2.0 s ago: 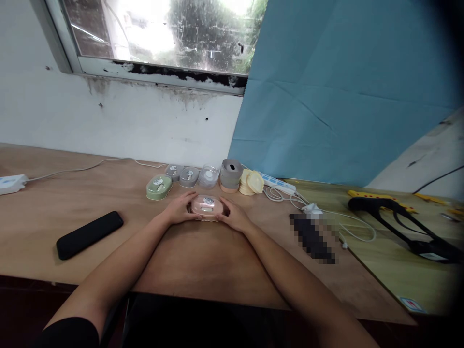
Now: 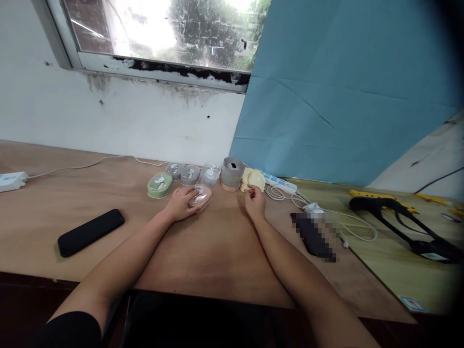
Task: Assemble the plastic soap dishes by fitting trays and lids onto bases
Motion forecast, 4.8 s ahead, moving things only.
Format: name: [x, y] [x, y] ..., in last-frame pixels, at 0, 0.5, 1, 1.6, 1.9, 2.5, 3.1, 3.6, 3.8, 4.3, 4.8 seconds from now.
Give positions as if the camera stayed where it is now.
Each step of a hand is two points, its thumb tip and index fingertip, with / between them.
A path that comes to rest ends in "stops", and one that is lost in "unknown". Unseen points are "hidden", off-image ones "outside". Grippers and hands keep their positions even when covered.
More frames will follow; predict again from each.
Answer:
pink soap dish with clear lid: [200, 197] [191, 192] [189, 192] [185, 190] [182, 190] stops
cream soap dish base: [256, 181] [258, 181] [262, 178] [267, 176] [243, 175] [220, 216] [219, 218] stops
grey slotted soap tray: [233, 166] [233, 166] [233, 166] [233, 166] [233, 166] [233, 166] [233, 166] [231, 166] [231, 165] [212, 185] [216, 201]
left hand: [200, 208]/[201, 193] [195, 200]/[193, 189] [194, 197]/[191, 189] [191, 195]/[187, 186] [188, 194]/[184, 185] [191, 196]/[187, 184] [212, 229]/[215, 212] [211, 227]/[213, 210] [211, 226]/[214, 209] [203, 207]/[198, 184] [200, 201]/[200, 188]

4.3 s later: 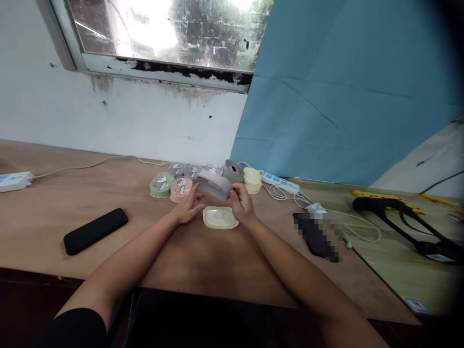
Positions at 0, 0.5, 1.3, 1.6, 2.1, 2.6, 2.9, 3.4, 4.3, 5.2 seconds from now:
grey slotted soap tray: [215, 185] [217, 200] [222, 206] [224, 204] [238, 186] [242, 184] [236, 186] [222, 202] [219, 212] [219, 210]
left hand: [204, 206]/[200, 184] [201, 200]/[202, 188] [206, 203]/[206, 198] [205, 201]/[206, 195] [213, 224]/[214, 213] [207, 204]/[207, 205] [205, 201]/[203, 190] [207, 206]/[205, 193] [205, 215]/[208, 203] [207, 220]/[210, 199]
right hand: [230, 192]/[228, 189] [236, 201]/[232, 197] [232, 198]/[237, 207] [234, 196]/[236, 207] [250, 190]/[245, 198] [251, 190]/[244, 198] [248, 190]/[242, 199] [233, 196]/[236, 209] [229, 202]/[234, 214] [232, 203]/[233, 212]

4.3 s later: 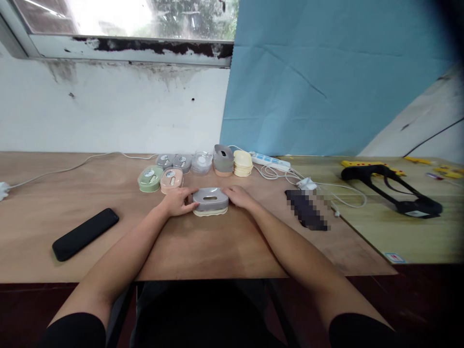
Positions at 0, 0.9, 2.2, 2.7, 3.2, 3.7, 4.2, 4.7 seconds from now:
clear soap dish lid: [202, 159] [202, 159] [200, 159] [200, 159] [200, 156] [211, 182] [208, 188] [209, 194]
left hand: [197, 204]/[199, 191] [201, 209]/[202, 187] [203, 209]/[201, 188] [202, 209]/[201, 188] [203, 210]/[201, 188] [201, 199]/[193, 172] [199, 193]/[196, 176] [199, 198]/[198, 186]
right hand: [221, 188]/[228, 199] [224, 188]/[226, 197] [203, 165]/[202, 167] [205, 166]/[202, 167] [205, 163]/[205, 162] [231, 184]/[230, 182] [224, 187]/[223, 181] [222, 191]/[222, 189]

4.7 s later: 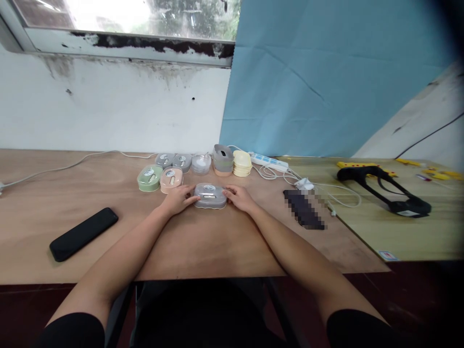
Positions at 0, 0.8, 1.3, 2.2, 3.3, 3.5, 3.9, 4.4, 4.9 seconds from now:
grey slotted soap tray: [210, 197] [210, 197] [210, 197] [210, 196] [180, 153] [167, 143] [167, 154] stops
clear soap dish lid: [210, 193] [210, 194] [210, 194] [210, 194] [180, 150] [167, 140] [167, 151] stops
left hand: [199, 197]/[198, 186] [200, 201]/[199, 185] [200, 203]/[198, 186] [204, 211]/[205, 187] [181, 166]/[170, 145] [172, 151]/[156, 138] [176, 159]/[160, 151] [184, 166]/[172, 151] [203, 205]/[203, 190]
right hand: [222, 191]/[221, 189] [221, 194]/[221, 195] [222, 194]/[221, 190] [223, 191]/[221, 185] [230, 184]/[226, 180] [226, 187]/[224, 182] [224, 189]/[223, 183] [244, 171]/[246, 165] [246, 169]/[248, 167]

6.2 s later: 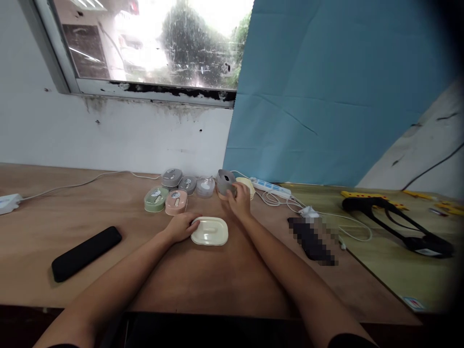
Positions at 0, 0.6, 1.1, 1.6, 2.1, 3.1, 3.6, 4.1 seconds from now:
grey slotted soap tray: [226, 180] [224, 177] [209, 210] [214, 211] [212, 215] [214, 219] [212, 225] [211, 231]
left hand: [199, 222]/[204, 218] [201, 225]/[204, 223] [202, 222]/[189, 193] [205, 223]/[198, 202] [202, 221]/[196, 208] [198, 220]/[200, 212] [198, 225]/[199, 219] [200, 253]/[203, 224]
right hand: [229, 191]/[230, 185] [228, 184]/[225, 183] [228, 214]/[229, 213] [234, 211]/[231, 202] [230, 210]/[226, 216] [229, 216]/[223, 212] [225, 228]/[220, 218] [225, 238]/[219, 219]

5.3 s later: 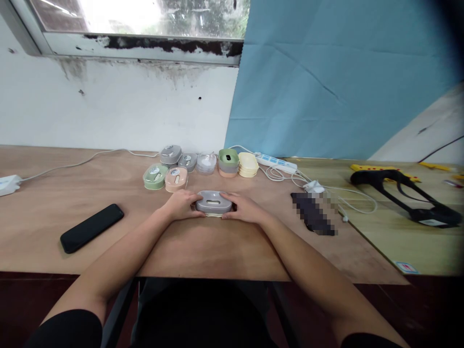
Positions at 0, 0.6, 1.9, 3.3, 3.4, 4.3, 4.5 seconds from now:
clear soap dish lid: [207, 160] [207, 160] [206, 161] [208, 193] stops
left hand: [205, 216]/[203, 200] [203, 209]/[204, 192] [202, 215]/[205, 191] [199, 202]/[196, 182] [199, 205]/[197, 184] [198, 203]/[196, 196] [197, 204]/[195, 199]
right hand: [223, 218]/[218, 192] [220, 214]/[220, 189] [206, 166]/[203, 167] [222, 183]/[226, 197] [221, 184]/[225, 198] [216, 193]/[215, 184] [212, 203]/[214, 183]

